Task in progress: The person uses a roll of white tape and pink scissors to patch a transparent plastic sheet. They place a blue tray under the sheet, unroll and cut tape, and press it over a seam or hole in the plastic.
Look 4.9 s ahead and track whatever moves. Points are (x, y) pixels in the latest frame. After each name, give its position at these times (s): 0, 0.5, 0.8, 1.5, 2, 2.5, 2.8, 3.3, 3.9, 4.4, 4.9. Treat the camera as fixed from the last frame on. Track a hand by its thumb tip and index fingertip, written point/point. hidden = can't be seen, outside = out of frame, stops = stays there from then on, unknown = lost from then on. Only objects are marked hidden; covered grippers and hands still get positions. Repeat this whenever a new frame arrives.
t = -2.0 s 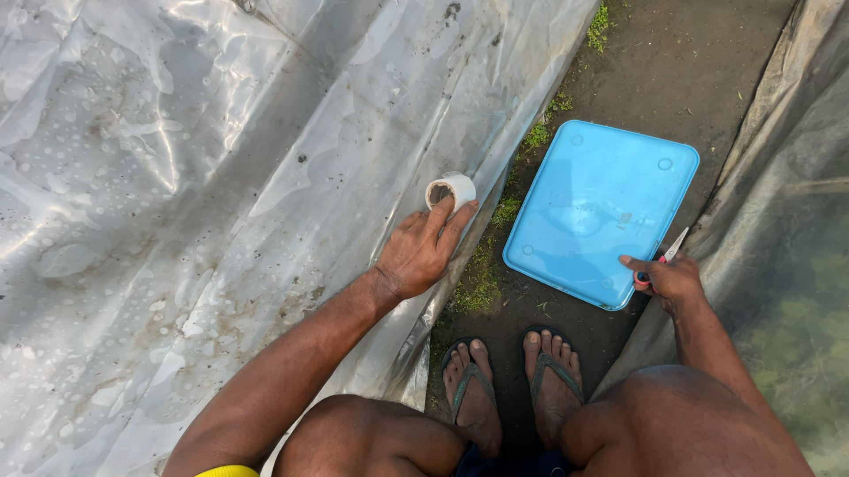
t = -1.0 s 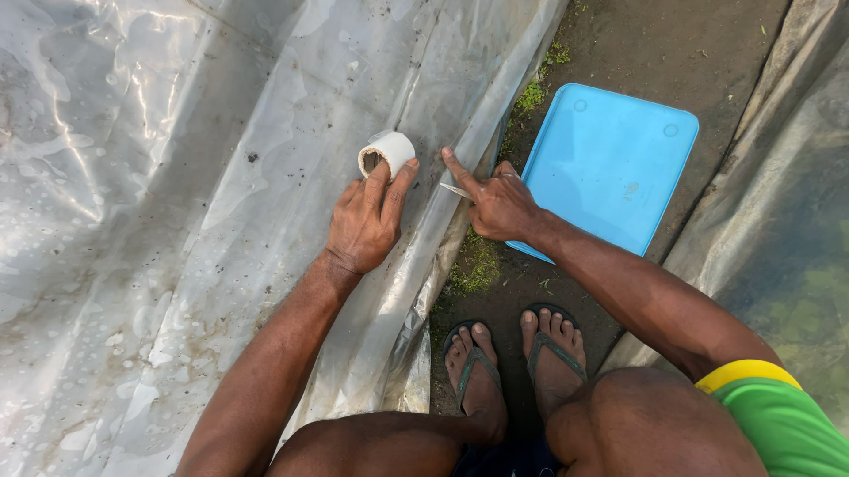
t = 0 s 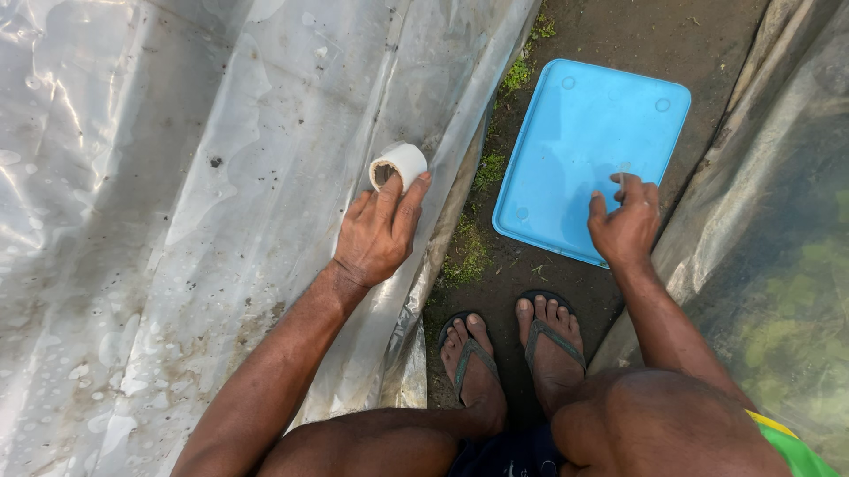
white tape roll: (398, 168) (448, 196) (450, 196) (445, 189) (448, 194) (469, 210) (469, 217) (454, 223) (454, 227) (465, 261) (456, 296)
pink scissors: (622, 188) (657, 201) (673, 186) (698, 146) (719, 114) (702, 203) (675, 212) (534, 199) (520, 214) (523, 207) (516, 217)
blue plastic tray: (592, 162) (591, 166) (587, 168) (583, 178) (605, 169) (583, 205) (555, 189) (447, 156) (428, 152) (433, 165) (433, 165)
left hand: (409, 207)/(421, 177) (446, 238)/(467, 203) (451, 243)/(473, 204) (452, 239)/(467, 192) (455, 240)/(472, 204) (467, 251)/(495, 221) (469, 259)/(496, 228) (449, 263)/(475, 228) (448, 268)/(474, 237) (455, 304)/(483, 277) (466, 346)/(473, 315)
right hand: (600, 198)/(617, 182) (598, 223)/(663, 214) (612, 205)/(665, 196) (632, 141)/(640, 77) (681, 133)/(679, 117) (679, 189)/(666, 177) (657, 184)/(641, 180) (512, 195)/(510, 207) (501, 207)/(502, 212) (504, 210)/(507, 210) (489, 218)/(483, 182)

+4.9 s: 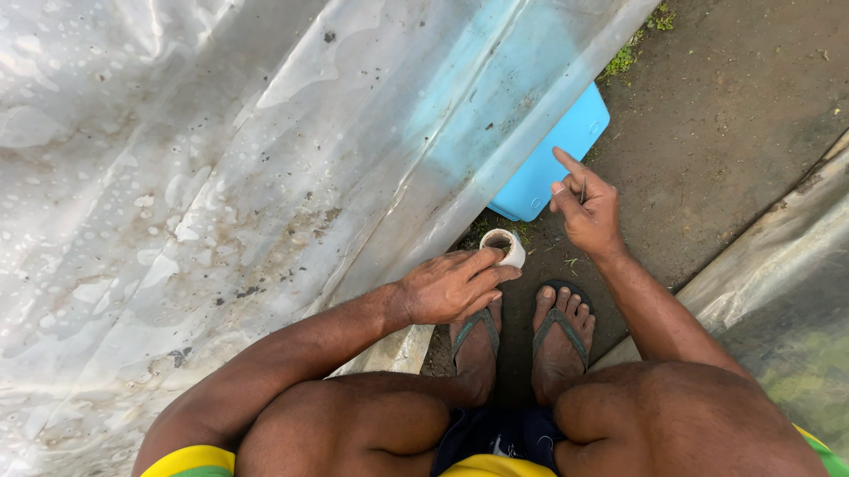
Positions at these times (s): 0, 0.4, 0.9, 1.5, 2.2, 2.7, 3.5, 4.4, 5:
white tape roll: (503, 249) (476, 286) (453, 322) (453, 331) (449, 317) (479, 284) (512, 244) (535, 202) (534, 202)
pink scissors: (582, 193) (523, 209) (449, 229) (399, 261) (460, 224) (473, 150) hidden hidden (523, 169)
left hand: (496, 300)/(515, 271) (469, 336)/(486, 311) (450, 372)/(462, 341) (444, 382)/(460, 352) (443, 371)/(458, 341) (467, 333)/(487, 306) (499, 291)/(518, 266) (525, 250)/(543, 222) (524, 251)/(542, 222)
right hand: (554, 187)/(561, 147) (460, 206)/(418, 170) (411, 267)/(349, 260) (376, 305)/(311, 311) (419, 251)/(354, 235) (499, 158)/(456, 98) (573, 96)/(578, 49) (548, 145)/(520, 94) (525, 184)/(520, 117)

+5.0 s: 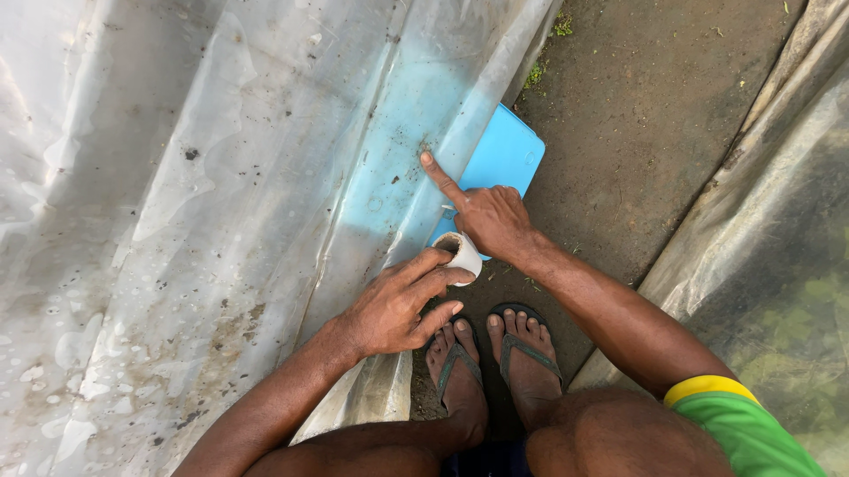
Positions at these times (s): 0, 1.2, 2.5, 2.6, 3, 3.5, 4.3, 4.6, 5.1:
white tape roll: (456, 257) (436, 196) (439, 234) (438, 223) (436, 206) (418, 202) (425, 184) stops
pink scissors: (450, 209) (587, 278) (500, 223) (494, 191) (490, 179) (495, 162) hidden hidden hidden
left hand: (459, 308)/(468, 277) (439, 229)/(404, 223) (437, 260)/(434, 243) (439, 245)/(431, 232) (443, 217)/(429, 209) (429, 205)/(412, 207) (435, 196)/(418, 179) stops
right hand: (457, 222)/(432, 162) (578, 235)/(572, 258) (456, 215)/(461, 219) (453, 204)/(456, 207) (451, 186)/(457, 188) (454, 165)/(460, 169) (434, 149)/(447, 151) stops

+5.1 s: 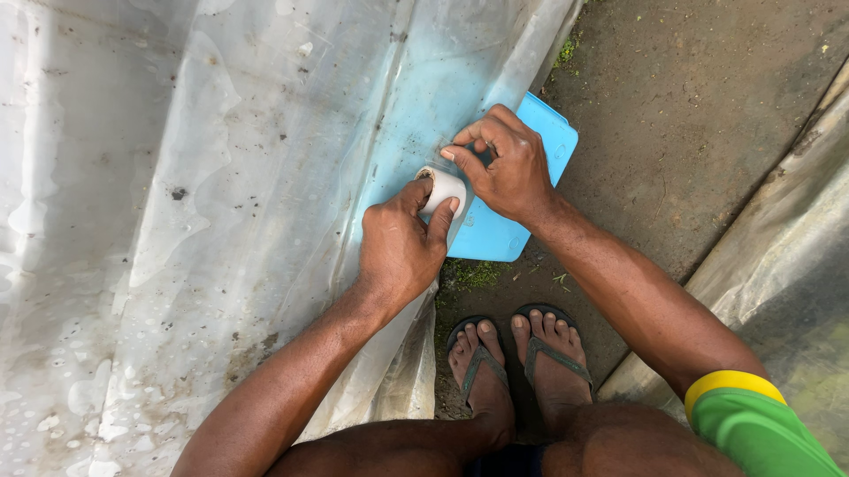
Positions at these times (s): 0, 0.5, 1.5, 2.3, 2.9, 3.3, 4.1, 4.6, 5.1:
pink scissors: hidden hidden hidden hidden hidden hidden (541, 332) (523, 187) (513, 207)
right hand: (448, 153)/(464, 150) (452, 156)/(463, 142) (443, 136)/(478, 129) (447, 157)/(474, 127) (449, 153)/(475, 130) (466, 136)/(478, 128) (545, 350)/(532, 338) (517, 214)/(493, 201) (528, 228)/(493, 194)

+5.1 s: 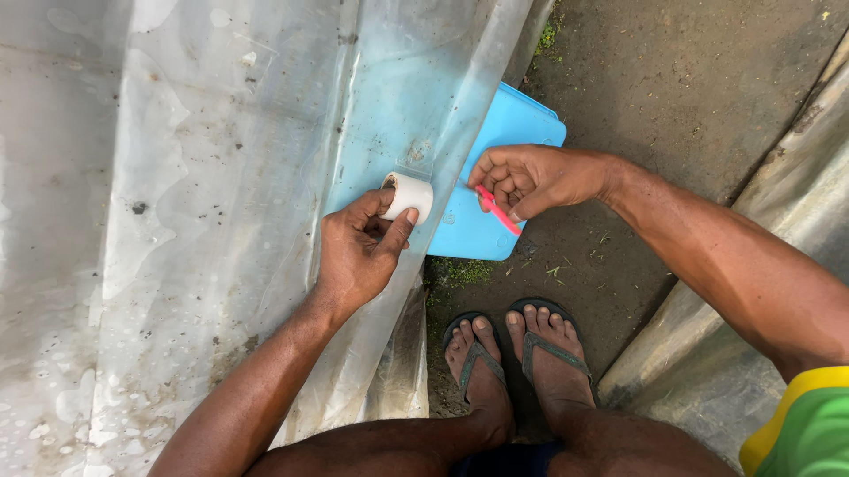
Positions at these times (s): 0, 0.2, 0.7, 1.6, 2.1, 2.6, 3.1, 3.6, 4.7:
white tape roll: (407, 197) (405, 196) (404, 201) (403, 204) (404, 203) (401, 202) (402, 202) (401, 204) (410, 292)
pink scissors: (490, 203) (493, 189) (489, 182) (464, 186) (463, 186) (462, 187) (447, 183) (441, 180) (480, 187)
left hand: (413, 213)/(408, 198) (411, 213)/(406, 194) (409, 218)/(406, 204) (409, 217)/(406, 209) (407, 218)/(406, 206) (404, 215)/(403, 202) (403, 216)/(403, 204) (402, 217)/(402, 202) (394, 279)/(408, 205)
right hand: (504, 224)/(470, 190) (505, 221)/(481, 188) (515, 198)/(488, 184) (491, 205)/(464, 191) (480, 209)/(473, 194) (486, 206)/(471, 193) (467, 202)/(458, 190) (461, 201)/(451, 186) (474, 204)/(474, 188)

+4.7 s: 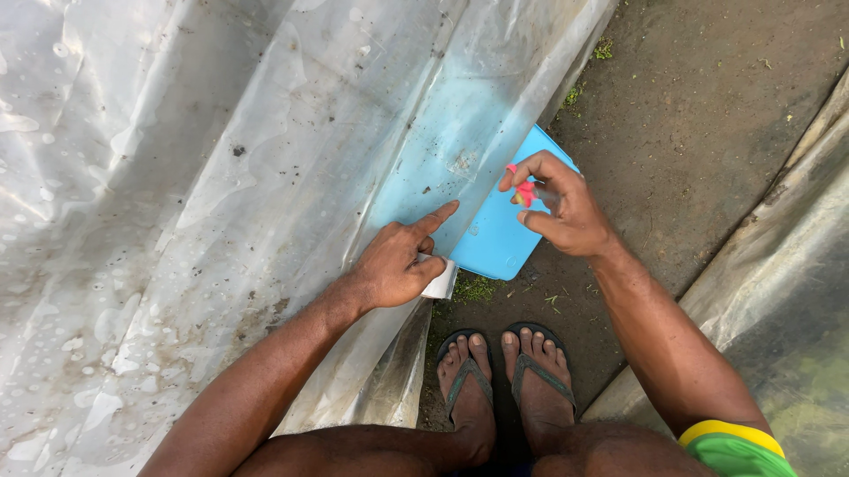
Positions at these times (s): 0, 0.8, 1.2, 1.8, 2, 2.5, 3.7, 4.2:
white tape roll: (439, 278) (434, 279) (437, 282) (433, 278) (432, 279) (432, 281) (405, 260) (382, 177)
pink scissors: (523, 189) (481, 231) (472, 223) (488, 241) (487, 228) hidden (589, 214) (581, 202)
left hand: (428, 264)/(450, 202) (431, 261)/(436, 195) (434, 264)/(442, 199) (432, 259)/(437, 196) (432, 260)/(436, 197) (435, 258)/(439, 198) (403, 229)/(409, 164) (372, 142)/(337, 59)
right hand: (514, 204)/(518, 189) (475, 199)/(451, 166) (468, 195)/(439, 158) (486, 209)/(462, 177) (484, 206)/(465, 168) (489, 202)/(467, 162) (585, 194)/(573, 177) (562, 171)/(566, 162)

